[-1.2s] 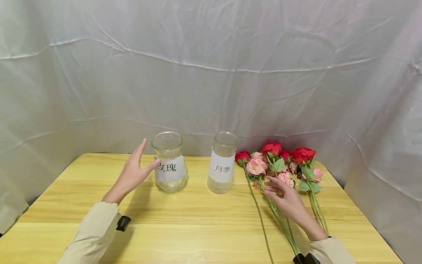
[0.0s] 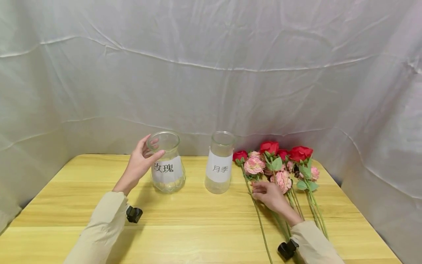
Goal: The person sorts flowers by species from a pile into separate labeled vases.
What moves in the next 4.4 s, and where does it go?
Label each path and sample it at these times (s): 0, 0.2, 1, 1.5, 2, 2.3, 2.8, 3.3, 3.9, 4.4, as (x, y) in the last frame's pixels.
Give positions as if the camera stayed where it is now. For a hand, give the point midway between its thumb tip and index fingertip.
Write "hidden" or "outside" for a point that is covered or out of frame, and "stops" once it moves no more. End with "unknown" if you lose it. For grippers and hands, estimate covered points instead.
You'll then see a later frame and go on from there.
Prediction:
small red rose with bare stem: (252, 194) (252, 194) (249, 193) (252, 189) (252, 178) (253, 171) (255, 164) (258, 155) (257, 136) (256, 120)
right hand: (254, 190) (253, 192) (252, 193) (253, 189) (252, 181) (252, 173) (254, 167) (256, 157) (252, 139) (248, 123)

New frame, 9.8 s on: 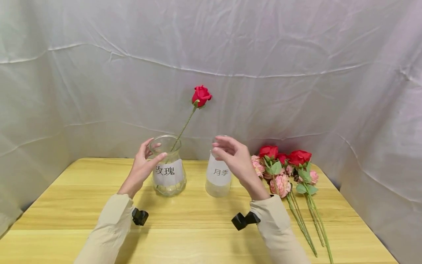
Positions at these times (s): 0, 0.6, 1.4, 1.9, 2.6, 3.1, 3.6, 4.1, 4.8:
large red rose with leaves: (275, 182) (275, 182) (275, 182) (275, 182) (275, 182) (274, 182) (279, 179) (282, 174) (286, 170)
right hand: (215, 144) (245, 162) (278, 176) (282, 187) (282, 199) (281, 203) (282, 197) (279, 192) (277, 183)

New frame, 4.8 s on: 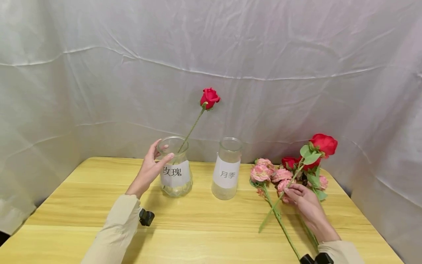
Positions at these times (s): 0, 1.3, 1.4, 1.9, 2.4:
large red rose with leaves: (297, 173) (279, 128) (278, 126) (271, 119) (260, 111)
right hand: (285, 187) (261, 146) (260, 144) (252, 131) (240, 123)

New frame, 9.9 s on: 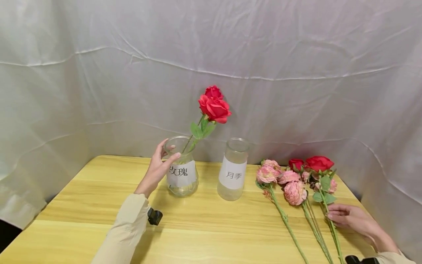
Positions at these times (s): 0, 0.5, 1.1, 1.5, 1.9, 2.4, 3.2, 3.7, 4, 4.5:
large red rose with leaves: (323, 196) (327, 193) (322, 183) (315, 178) (305, 174) (295, 170) (283, 154) (276, 128) (264, 114) (246, 106)
right hand: (329, 214) (329, 211) (319, 193) (310, 186) (301, 182) (288, 178) (273, 161) (260, 138) (247, 127) (227, 120)

